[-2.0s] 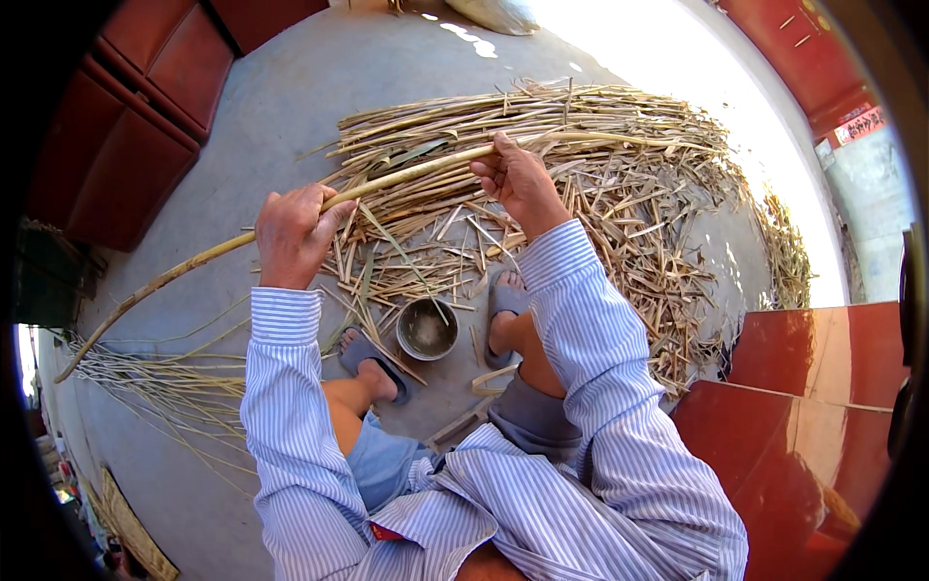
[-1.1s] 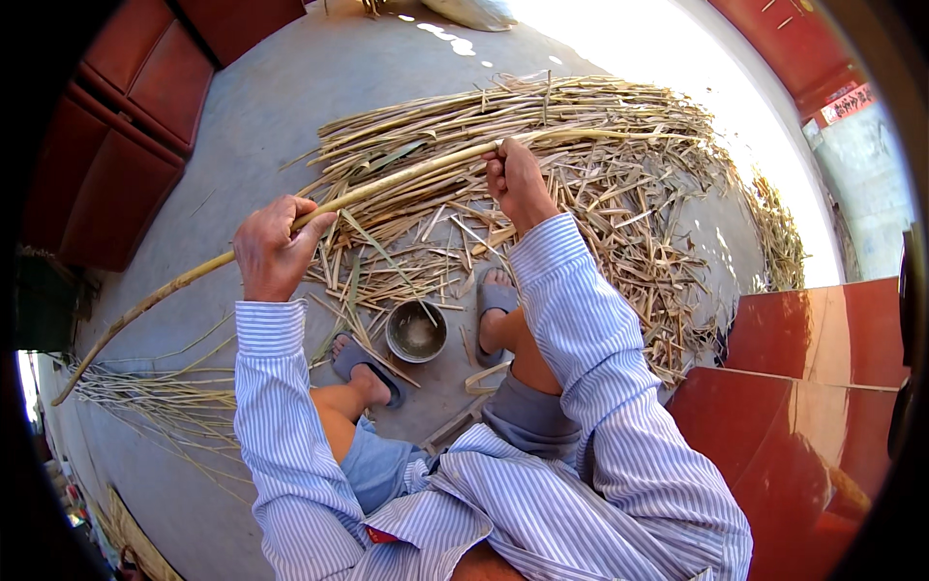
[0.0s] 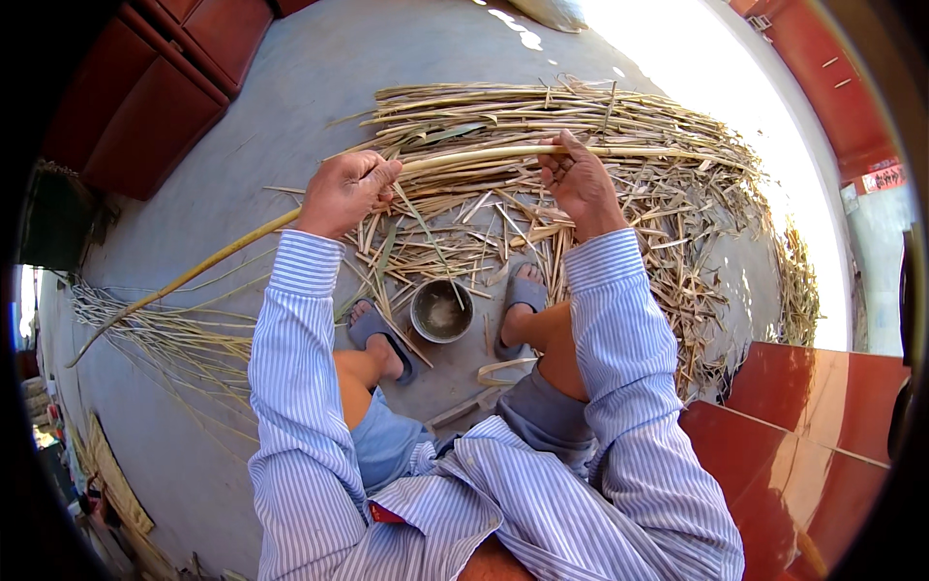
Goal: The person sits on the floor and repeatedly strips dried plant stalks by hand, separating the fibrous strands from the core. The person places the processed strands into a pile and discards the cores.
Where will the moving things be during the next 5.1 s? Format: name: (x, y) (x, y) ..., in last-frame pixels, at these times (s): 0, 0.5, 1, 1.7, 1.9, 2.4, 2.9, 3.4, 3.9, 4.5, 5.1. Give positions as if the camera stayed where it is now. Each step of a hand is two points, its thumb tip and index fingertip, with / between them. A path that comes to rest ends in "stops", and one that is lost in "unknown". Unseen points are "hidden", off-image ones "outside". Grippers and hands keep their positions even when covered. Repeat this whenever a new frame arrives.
long dried reed stalk: (436, 161) (466, 164) (491, 182) (485, 174) (472, 157) (457, 161) (447, 177) (459, 164) (440, 163) (438, 187) (457, 165)
left hand: (399, 163)/(388, 185) (388, 194)/(383, 203) (422, 218)/(420, 222) (366, 161)/(345, 155) (439, 185)/(416, 176) (407, 199)/(395, 192) (321, 161)/(298, 168) (329, 244)/(317, 237) (407, 194)/(393, 186) (289, 153)/(285, 164) (422, 190)/(417, 194)
right hand: (563, 135)/(554, 141) (589, 134)/(579, 124) (626, 140)/(631, 120) (591, 130)/(603, 127) (541, 123)/(540, 114) (542, 121)/(522, 129) (555, 117)/(540, 120) (560, 110)/(549, 114) (543, 109)/(534, 117) (565, 114)/(558, 128) (559, 111)/(543, 108)

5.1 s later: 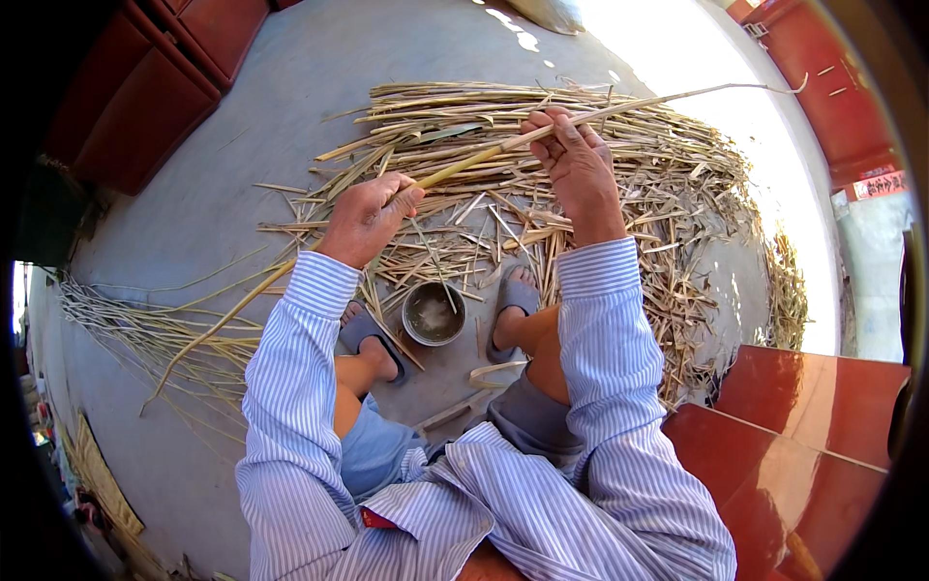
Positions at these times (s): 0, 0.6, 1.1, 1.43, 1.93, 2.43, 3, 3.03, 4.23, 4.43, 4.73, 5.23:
long dried reed stalk: (457, 167) (425, 147) (444, 172) (422, 175) (414, 168) (395, 175) (367, 220) (365, 218) (384, 221) (386, 209) (382, 178) (433, 167)
left hand: (421, 192)/(414, 196) (362, 205)/(344, 199) (309, 259)/(297, 251) (408, 198)/(395, 198) (392, 192)/(376, 190) (358, 207)/(344, 204) (356, 229)/(342, 224) (354, 229)/(340, 224) (371, 232)/(357, 223) (361, 227)/(347, 219) (323, 216)/(311, 210) (431, 174)/(421, 175)
right hand: (564, 116)/(547, 112) (633, 130)/(615, 129) (582, 115)/(568, 114) (472, 136)/(458, 132) (458, 142)/(455, 149) (561, 148)/(554, 152) (423, 297)/(428, 295) (423, 289)/(426, 285) (445, 317)/(444, 316) (417, 252)/(417, 253) (501, 132)/(500, 100) (496, 127)/(487, 128)

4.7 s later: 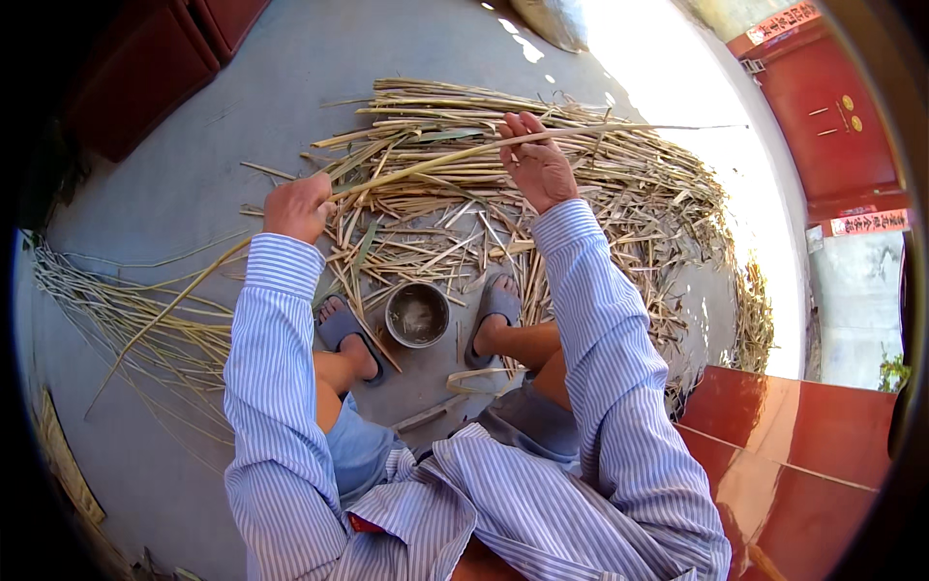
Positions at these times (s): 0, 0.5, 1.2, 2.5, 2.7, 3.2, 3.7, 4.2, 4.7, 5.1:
long dried reed stalk: (399, 174) (461, 172) (446, 169) (427, 164) (437, 165) (437, 175) (450, 172) (449, 156) (422, 154) (433, 161)
left hand: (331, 205)/(319, 197) (460, 178)/(447, 178) (452, 177)/(438, 172) (393, 179)/(378, 173) (438, 177)/(425, 166) (435, 184)/(420, 182) (440, 184)/(431, 180) (424, 162)/(402, 180) (392, 169)/(367, 184) (390, 179)/(366, 185)
right hand: (523, 146)/(525, 115) (528, 143)/(517, 141) (590, 124)/(579, 129) (600, 130)/(588, 138) (570, 137)/(558, 143) (648, 153)/(637, 149) (603, 140)/(588, 142) (628, 137)/(618, 130) (673, 182)/(645, 170) (662, 154)/(653, 157)

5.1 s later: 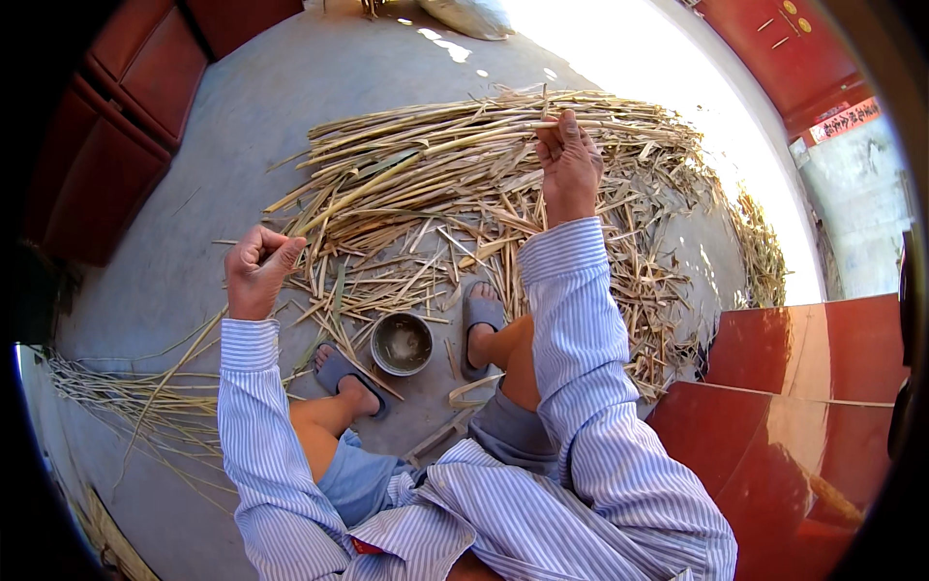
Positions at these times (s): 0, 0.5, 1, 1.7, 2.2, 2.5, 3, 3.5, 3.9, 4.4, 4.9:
long dried reed stalk: (331, 211) (313, 216) (181, 293) hidden hidden hidden hidden hidden hidden hidden hidden
left hand: (302, 239)/(286, 251) (278, 254)/(264, 268) (309, 224)/(282, 225) (333, 275)/(316, 274) (316, 308)/(298, 297) (321, 329)/(307, 308) (334, 327)/(326, 295) (334, 326)/(328, 296) (335, 322)/(328, 295) (338, 322)/(330, 294) (341, 314)/(330, 292)
right hand: (570, 114)/(563, 121) (607, 139)/(588, 135) (566, 166)/(561, 169) (337, 303)/(328, 312) (296, 352)/(299, 352) (380, 262)/(384, 262) (462, 259)/(442, 240) (518, 241)/(517, 236) (465, 190)/(464, 176) (469, 185)/(473, 176) (481, 157)/(483, 159)

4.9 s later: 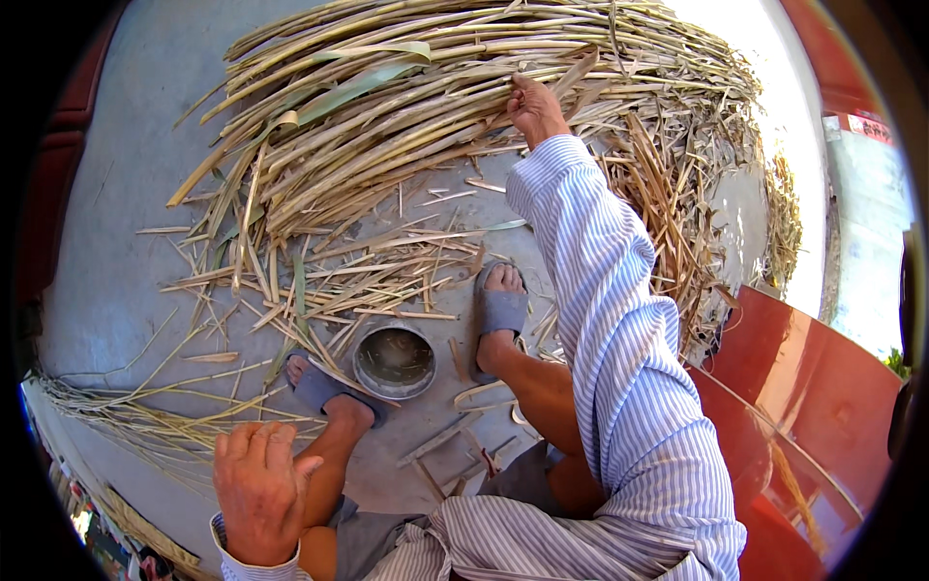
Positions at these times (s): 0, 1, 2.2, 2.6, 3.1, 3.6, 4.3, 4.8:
long dried reed stalk: (472, 99) (350, 392) (300, 332) (361, 344) (272, 320) (305, 360) (293, 396) (238, 366)
left hand: (319, 464)/(289, 433) (305, 495)/(264, 498) (245, 489)/(211, 464) (300, 520)/(248, 518) (173, 518)/(165, 491) (297, 452)/(255, 437) (317, 504)/(277, 509) (179, 524)/(164, 515)
right hand: (515, 73)/(517, 77) (596, 240)/(558, 259) (641, 170)/(605, 156) (609, 184)/(586, 192) (480, 245)/(463, 240) (429, 282)/(407, 286) (515, 273)/(473, 282) (658, 143)/(634, 143)

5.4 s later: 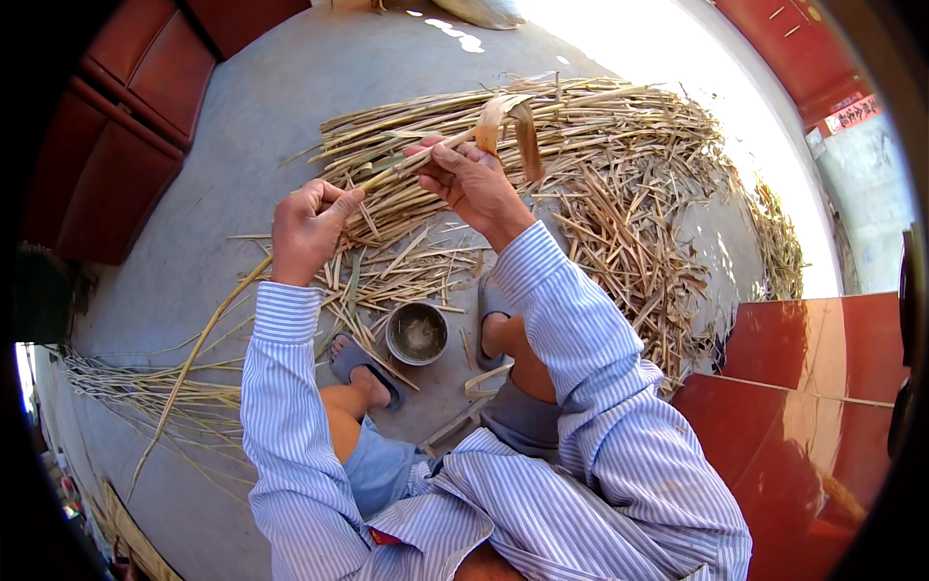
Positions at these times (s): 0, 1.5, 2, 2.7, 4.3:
long dried reed stalk: (356, 190) (363, 205) (346, 211) (374, 200) (379, 237)
left hand: (358, 191)/(343, 205) (367, 211)/(350, 215) (323, 232)/(306, 232) (370, 211)/(351, 206) (419, 210)/(400, 209)
right hand: (443, 139)/(425, 141) (518, 119)/(508, 127) (586, 130)/(576, 133) (503, 142)/(495, 170) (498, 130)/(505, 147)

